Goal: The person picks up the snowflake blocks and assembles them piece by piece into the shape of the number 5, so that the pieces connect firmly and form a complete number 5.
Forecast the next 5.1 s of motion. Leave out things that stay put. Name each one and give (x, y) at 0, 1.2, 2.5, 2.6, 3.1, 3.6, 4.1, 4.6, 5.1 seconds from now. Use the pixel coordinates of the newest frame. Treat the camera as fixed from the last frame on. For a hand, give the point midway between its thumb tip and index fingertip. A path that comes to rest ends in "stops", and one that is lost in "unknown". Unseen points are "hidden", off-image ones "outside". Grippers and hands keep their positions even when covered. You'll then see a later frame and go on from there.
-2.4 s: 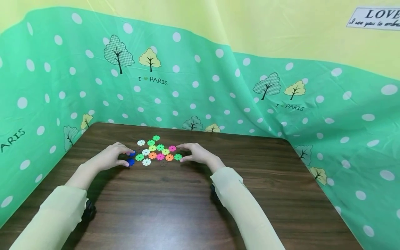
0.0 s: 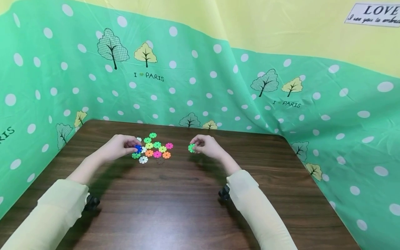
blue snowflake block: (139, 149) (172, 142) (193, 151) (193, 152) (195, 152) (195, 155) (195, 155) (196, 156) (200, 156)
green snowflake block: (192, 148) (202, 148) (200, 152) (200, 152) (199, 154) (199, 156) (202, 157) (205, 159) (209, 158)
left hand: (144, 149) (179, 140) (197, 152) (198, 152) (199, 153) (199, 155) (197, 156) stops
right hand: (198, 147) (208, 146) (207, 150) (207, 150) (207, 152) (207, 154) (209, 153) (204, 157) (206, 157)

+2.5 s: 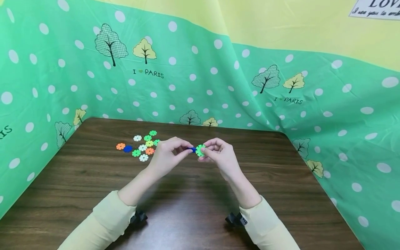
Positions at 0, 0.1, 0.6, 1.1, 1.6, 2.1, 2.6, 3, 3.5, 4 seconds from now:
blue snowflake block: (194, 149) (194, 150) (196, 151) (196, 153) (196, 153) (197, 154) (200, 155) (206, 154) (211, 152) (210, 154)
green snowflake block: (201, 151) (201, 151) (199, 152) (200, 154) (203, 156) (205, 157) (210, 156) (215, 156) (219, 154) (218, 156)
left hand: (198, 150) (198, 151) (200, 151) (200, 153) (198, 154) (199, 156) (196, 155) (180, 152) (160, 154) (150, 156)
right hand: (208, 148) (208, 148) (207, 150) (208, 152) (210, 151) (205, 156) (207, 155) (213, 155) stops

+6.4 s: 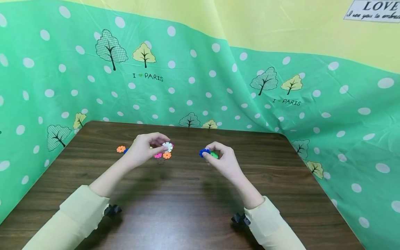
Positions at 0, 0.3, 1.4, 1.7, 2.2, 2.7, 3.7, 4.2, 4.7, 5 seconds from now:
blue snowflake block: (205, 153) (203, 151) (197, 152) (198, 152) (197, 154) (198, 155) (203, 156) (209, 155) stops
white snowflake block: (168, 147) (175, 147) (187, 152) (187, 153) (189, 155) (190, 157) (195, 157) (200, 155) stops
left hand: (174, 147) (182, 147) (193, 152) (194, 154) (195, 155) (196, 157) (185, 154) (164, 151) (145, 154) (142, 158)
right hand: (209, 154) (208, 153) (201, 154) (201, 155) (201, 156) (202, 158) (204, 159) (209, 158) stops

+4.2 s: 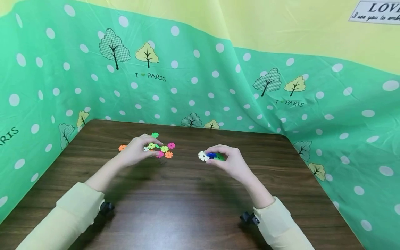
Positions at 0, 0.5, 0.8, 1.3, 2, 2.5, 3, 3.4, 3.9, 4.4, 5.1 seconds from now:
green snowflake block: (139, 155) (139, 155) (138, 155) (138, 156) (140, 154) (150, 146) (167, 145) (179, 145) (186, 150) (188, 152) (191, 155)
left hand: (166, 151) (147, 154) (144, 157) (144, 157) (145, 154) (156, 146) (170, 145) (183, 146) (190, 150) (193, 153) (195, 154)
right hand: (211, 158) (213, 158) (213, 158) (214, 158) (214, 158) (215, 157) (211, 155) (208, 155) (205, 155) stops

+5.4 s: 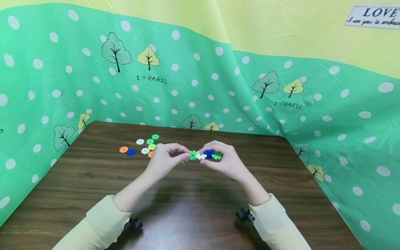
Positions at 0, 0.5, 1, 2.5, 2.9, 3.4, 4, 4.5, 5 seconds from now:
blue snowflake block: (209, 154) (212, 155) (215, 155) (218, 155) (218, 155) (219, 156) (220, 156) (218, 155) (216, 156)
green snowflake block: (217, 156) (219, 157) (222, 156) (225, 157) (225, 157) (226, 158) (226, 157) (225, 156) (222, 158)
white snowflake block: (201, 156) (204, 158) (208, 158) (210, 157) (210, 157) (211, 156) (212, 155) (210, 154) (207, 155)
green snowflake block: (194, 156) (196, 157) (199, 157) (202, 155) (202, 156) (203, 155) (203, 154) (201, 153) (199, 155)
pink snowflake block: hidden hidden hidden (160, 156) (159, 156) (159, 150) (169, 144) (181, 147) (188, 152)
left hand: (196, 155) (199, 157) (182, 147) (165, 156) (165, 156) (163, 151) (172, 145) (186, 149) (195, 154)
right hand: (206, 158) (207, 158) (210, 158) (214, 158) (214, 158) (215, 158) (215, 157) (213, 156) (210, 157)

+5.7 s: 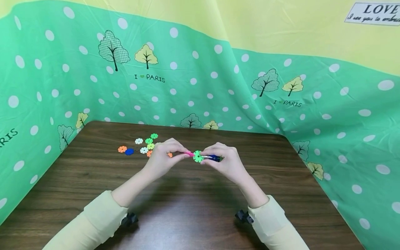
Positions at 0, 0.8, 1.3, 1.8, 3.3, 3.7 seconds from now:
blue snowflake block: (215, 158) (215, 160) (215, 160) (217, 158) hidden (208, 143)
white snowflake block: (207, 157) (208, 159) (208, 161) (210, 157) hidden (203, 147)
pink snowflake block: (190, 155) (191, 157) (192, 158) (194, 158) (196, 162) (196, 161)
left hand: (196, 156) (198, 159) (200, 160) stops

